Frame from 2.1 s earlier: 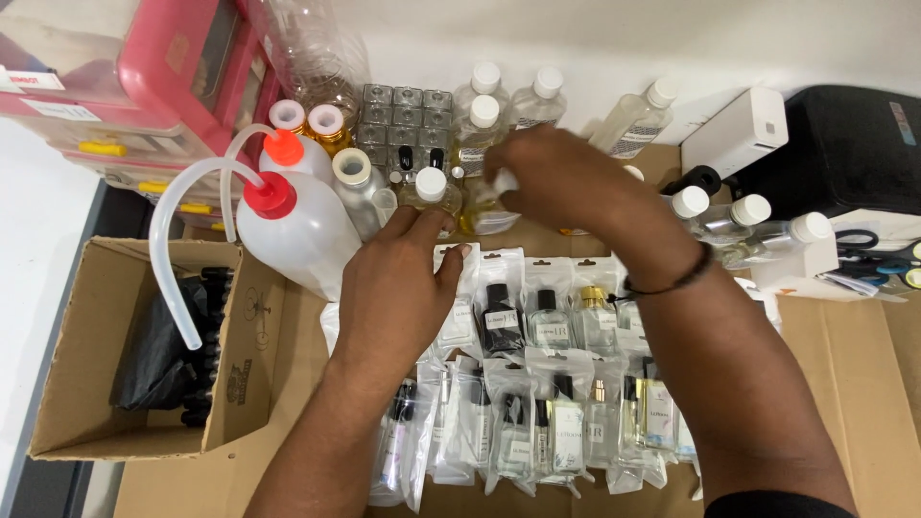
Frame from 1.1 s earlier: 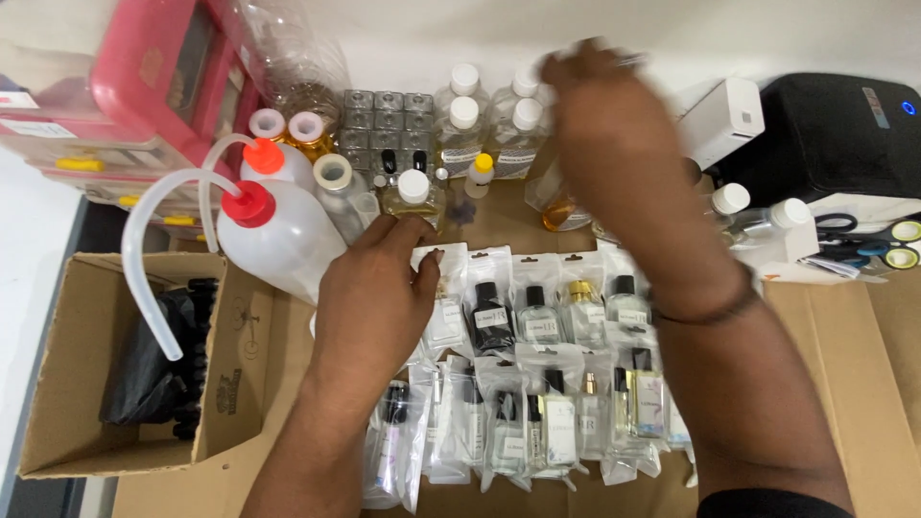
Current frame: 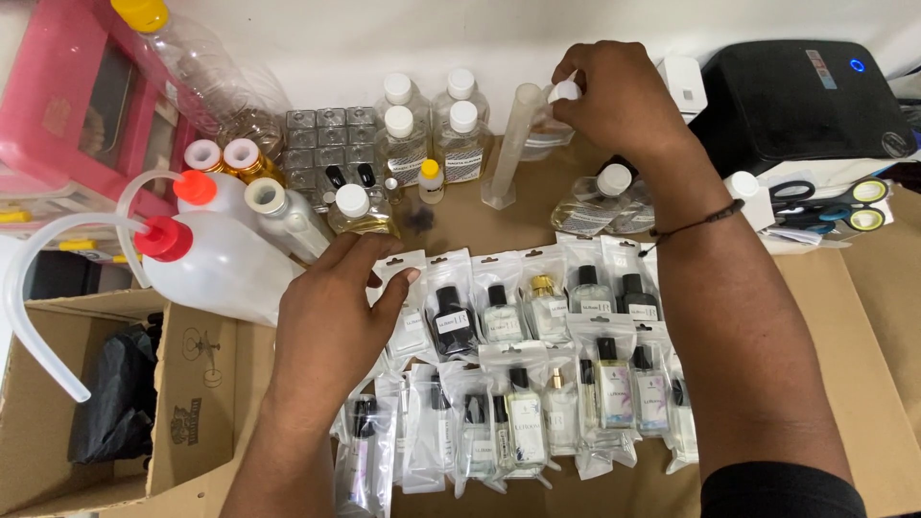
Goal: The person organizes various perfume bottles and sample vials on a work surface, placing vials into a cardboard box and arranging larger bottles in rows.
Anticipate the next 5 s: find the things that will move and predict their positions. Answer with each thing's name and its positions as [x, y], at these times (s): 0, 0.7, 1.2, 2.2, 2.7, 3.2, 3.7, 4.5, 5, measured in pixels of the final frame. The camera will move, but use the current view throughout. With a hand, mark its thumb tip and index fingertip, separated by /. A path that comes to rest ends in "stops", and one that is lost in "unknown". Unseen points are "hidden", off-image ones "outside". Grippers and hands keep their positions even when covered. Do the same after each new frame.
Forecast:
white-capped bottle of amber liquid: [547, 127] [507, 107] stops
clear white-capped bottle: [591, 204] [591, 204] [582, 198] [533, 139] stops
clear white-capped bottle: [633, 216] [633, 216] [633, 216] [639, 207] [653, 84] [616, 109] [612, 97] stops
clear white-capped bottle: [737, 190] [737, 190] [737, 190] [737, 190] [737, 190] [737, 190] [692, 214] [608, 134] [600, 136]
left hand: [407, 275]/[397, 250] [409, 274]/[399, 250] [411, 277]/[403, 251] [416, 281]/[408, 255] stops
right hand: [565, 109]/[558, 86] [557, 98]/[546, 79] [612, 186]/[587, 165] [664, 191]/[651, 176] [682, 71]/[687, 42] [640, 87]/[634, 62] [717, 211]/[712, 187] [629, 110]/[624, 84] [560, 120]/[548, 83]

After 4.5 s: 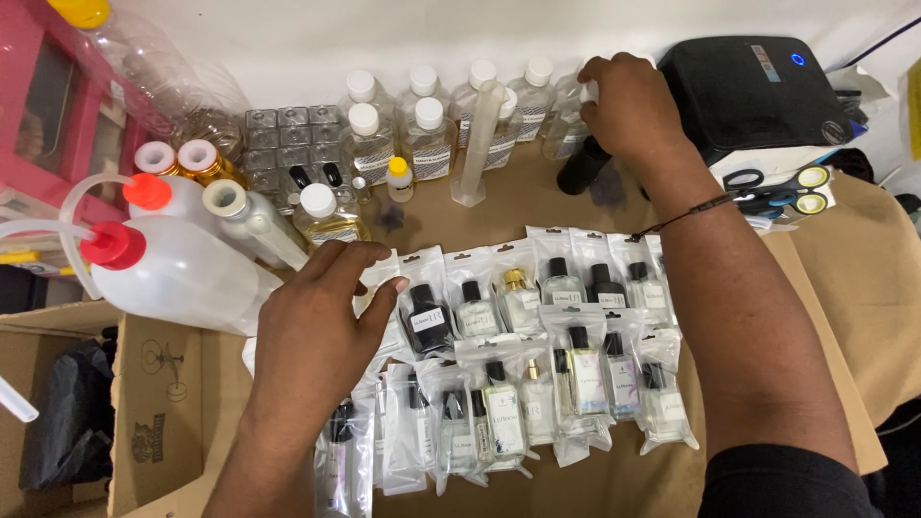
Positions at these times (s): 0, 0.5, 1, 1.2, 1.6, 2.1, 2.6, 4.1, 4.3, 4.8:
clear white-capped bottle: [498, 134] [502, 131] [483, 136] [470, 140] stops
clear white-capped bottle: [571, 127] [561, 128] [547, 130] [547, 130] [547, 130] [547, 130] [547, 130] [567, 129] [555, 134] [569, 128]
white-capped bottle of yellow oil: [330, 217] [330, 217] [330, 217] [330, 217] [325, 223] [497, 212] [528, 151] [531, 129] stops
left hand: [396, 283]/[385, 256] [393, 281]/[379, 256] [337, 272]/[350, 250] [305, 264]/[332, 234] [225, 256]/[240, 234] [251, 260]/[266, 237] [263, 258]/[282, 238] [283, 259]/[303, 245] stops
right hand: [591, 104]/[585, 78] [525, 114]/[511, 77] [511, 115]/[491, 91] [579, 84]/[555, 65] [323, 221]/[306, 168] [521, 215]/[517, 186] [561, 143]/[548, 117] [569, 119]/[565, 77] [552, 131]/[535, 87] [571, 114]/[580, 79]

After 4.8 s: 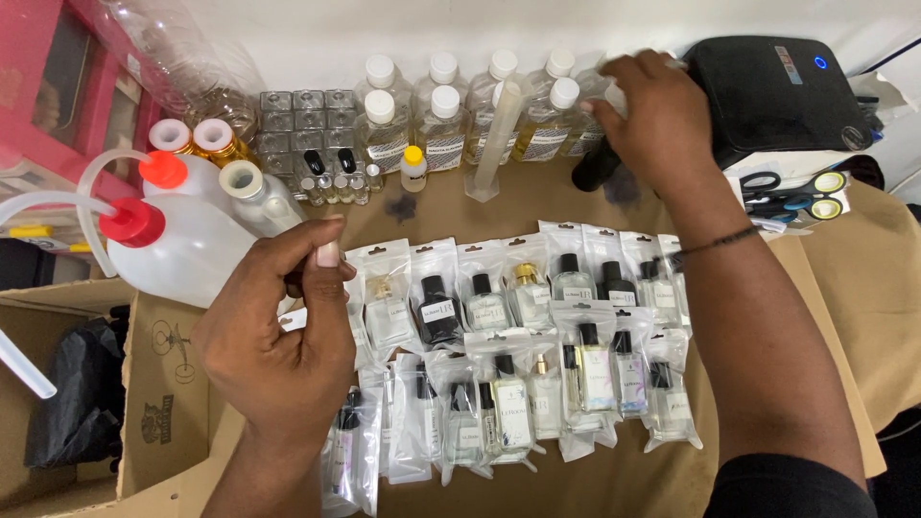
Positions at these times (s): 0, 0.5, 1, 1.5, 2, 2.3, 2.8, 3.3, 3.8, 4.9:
black cylindrical flashlight: [594, 167] [630, 160] [621, 161] [634, 158] stops
pouched perfume with pale gold cap: hidden hidden hidden hidden [277, 403] [277, 403] [293, 389] [295, 380] [342, 316] [320, 353]
pouched black perfume bottle: [436, 301] [436, 301] [436, 301] [436, 301] [436, 301] [436, 301] [436, 301] [436, 301] [436, 301] [420, 325]
pouched purple-label vial: [347, 446] [347, 446] [347, 446] [347, 446] [347, 446] [347, 446] [347, 446] [347, 446] [347, 446] [329, 477]
left hand: [312, 246]/[332, 229] [318, 248]/[335, 235] [305, 250]/[326, 228] [262, 266]/[278, 247] outside outside [318, 430]/[277, 401] [321, 410]/[272, 372] [368, 342]/[339, 309] [380, 501]/[321, 439]
right hand: [591, 109]/[602, 74] [627, 158]/[648, 134] [603, 165]/[622, 143] [493, 133]/[514, 126] [537, 335]/[545, 317] [497, 466]/[499, 453] [484, 514]/[477, 507] [477, 513]/[474, 503] [445, 381]/[438, 358] [429, 367]/[422, 310]

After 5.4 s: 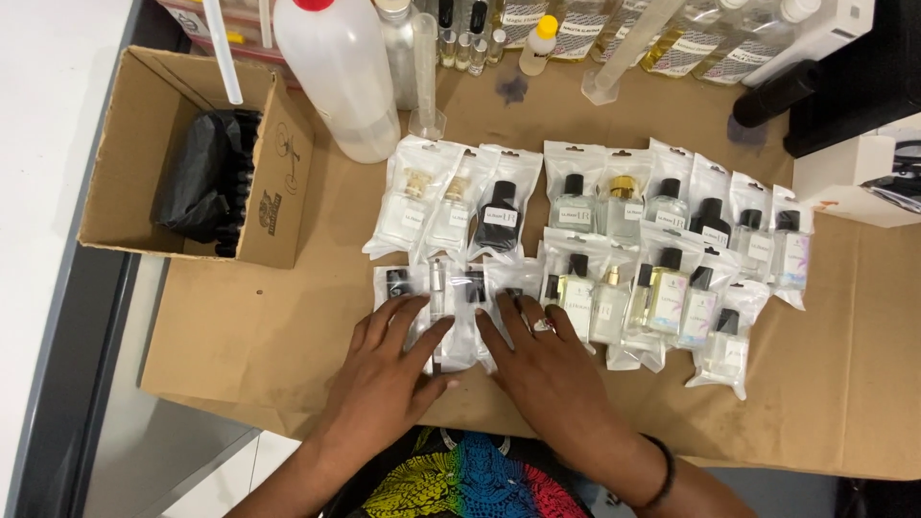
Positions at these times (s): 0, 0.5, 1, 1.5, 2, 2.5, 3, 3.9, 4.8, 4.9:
pouched clear perfume with dark cap: [573, 194] [572, 190] [558, 212] stops
pouched perfume with gold cap: [623, 199] [623, 199] [621, 192] [624, 200] [624, 200] [624, 200] [624, 200] [625, 198] [550, 177] [509, 194]
pouched clear perfume with black cap: [668, 194] [668, 194] [668, 194] [668, 194] [668, 194] [668, 194] [668, 194] [664, 201] [625, 157] [570, 176]
pouched purple-label vial: [397, 295] [410, 325] stops
pouched pale blue perfume: [507, 295] [513, 316] stops
pouched white-label perfume and vial set: [570, 285] [570, 285] [570, 285] [571, 296] [573, 295] [578, 295] [742, 93] [698, 77] stops
pouched pastel-label perfume and vial set: [661, 289] [661, 289] [661, 289] [661, 280] [659, 285] [659, 286] [826, 111] [747, 96] stops
left hand: [450, 372]/[446, 317] [495, 286]/[520, 245] [512, 261]/[529, 226] [556, 348]/[597, 274] [563, 340]/[605, 267] [564, 340]/[610, 263] [688, 146]/[781, 104] [622, 200]/[630, 149] [575, 126]/[584, 111] [535, 141]/[544, 129]
right hand: [497, 377]/[481, 313] [575, 211]/[580, 174] [634, 192]/[640, 165] [628, 325]/[643, 296] [634, 307]/[677, 283] [645, 308]/[682, 281] [766, 150]/[823, 122] [652, 248]/[671, 191] [601, 224]/[613, 154] [557, 236]/[565, 168]

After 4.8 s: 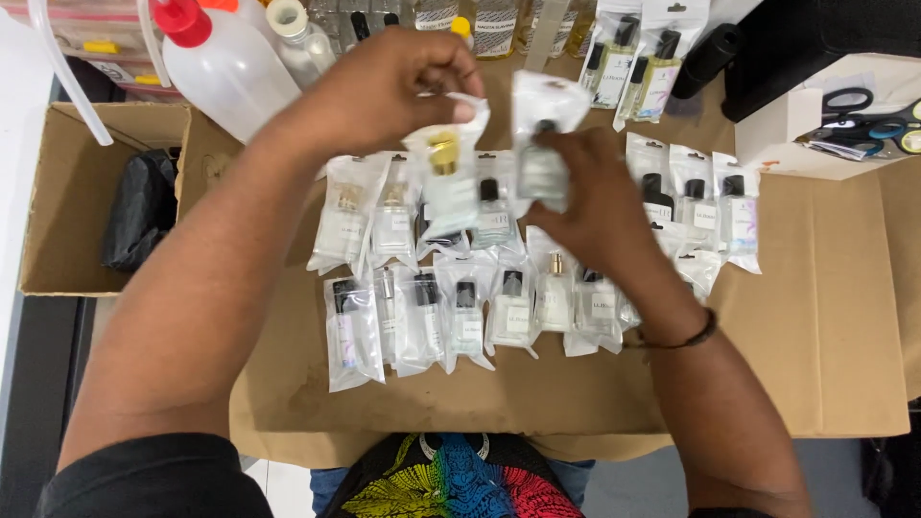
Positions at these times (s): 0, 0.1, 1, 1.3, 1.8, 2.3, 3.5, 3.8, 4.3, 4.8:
pouched perfume with gold cap: [448, 173] [420, 194] [401, 164] [401, 164] [401, 164] hidden hidden hidden hidden hidden
pouched clear perfume with black cap: [544, 144] [497, 169] [454, 196] stops
pouched white-label perfume and vial set: [610, 58] [610, 58] [610, 51] [581, 74] [468, 106] [350, 122] [336, 140] [331, 139] [315, 144] [320, 146]
pouched pastel-label perfume and vial set: [656, 69] [656, 69] [655, 63] [635, 90] [522, 131] [418, 146] [405, 169] [397, 169] [380, 173] [382, 176]
pouched perfume with gold sprayer: [554, 288] [554, 288] [554, 288] [554, 288] [554, 288] [557, 256] [531, 193] stops
pouched white-label perfume: [511, 305] [511, 305] [511, 305] [511, 305] [511, 305] [511, 305] [512, 301] [547, 318] [499, 190] [499, 190]
pouched white-label perfume: [596, 302] [596, 302] [596, 302] [596, 302] [596, 302] [596, 302] [596, 302] [596, 302] [596, 302] [572, 199]
left hand: [473, 120]/[479, 105] [444, 140]/[451, 128] [617, 94]/[597, 59] [588, 117]/[574, 81] [523, 177]/[506, 111] [436, 187]/[402, 116] [428, 207]/[400, 138] [408, 201]/[388, 142] [397, 207]/[376, 148] [397, 208]/[376, 147]
right hand: [531, 213]/[533, 142] [493, 230]/[492, 162] [644, 95]/[674, 71] [622, 117]/[646, 100] [532, 161]/[537, 144] [538, 275]/[563, 223] [501, 336]/[521, 281] [530, 355]/[552, 292] [528, 243]/[563, 195] [554, 228]/[580, 202]

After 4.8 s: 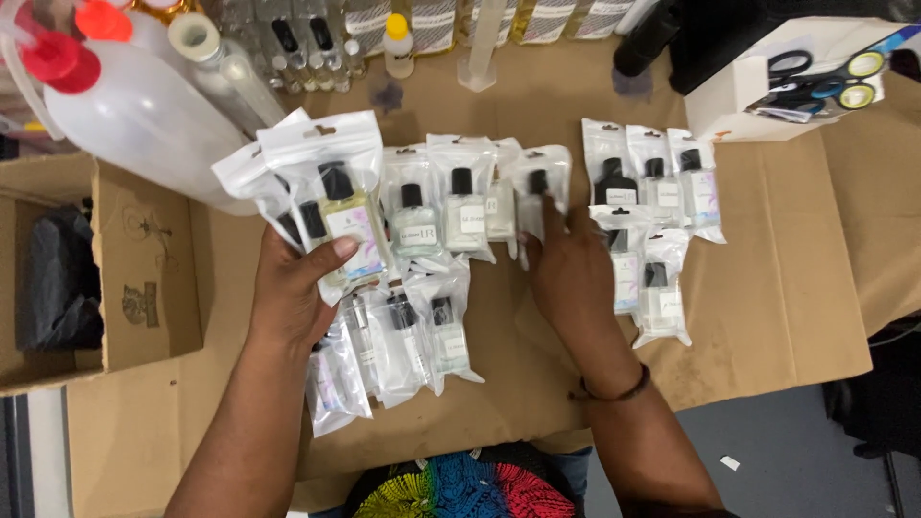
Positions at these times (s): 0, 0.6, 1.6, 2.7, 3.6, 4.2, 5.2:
pouched small perfume with white label: [656, 178] [656, 178] [655, 161] [592, 175] hidden hidden hidden
pouched perfume with pastel label: [696, 186] [696, 186] [696, 186] [628, 154] [578, 180] stops
pouched pale blue perfume: [448, 329] [448, 329] [448, 329] [448, 329] [448, 329] [452, 324] [486, 194]
pouched white-label perfume and vial set: [262, 187] [264, 185] [273, 186] [282, 194] [277, 192] [256, 185] [264, 193]
pouched perfume with pastel label: [622, 259] [600, 228] [534, 186] stops
pouched square perfume with black cap: [661, 289] [661, 289] [661, 289] [661, 289] [626, 168] [621, 183] [621, 183]
right hand: [527, 231]/[549, 200] [578, 271]/[612, 220] [611, 195]/[617, 168] [592, 201]/[614, 169] [615, 199]/[634, 155] [450, 361]/[458, 293] [379, 371]/[383, 306]

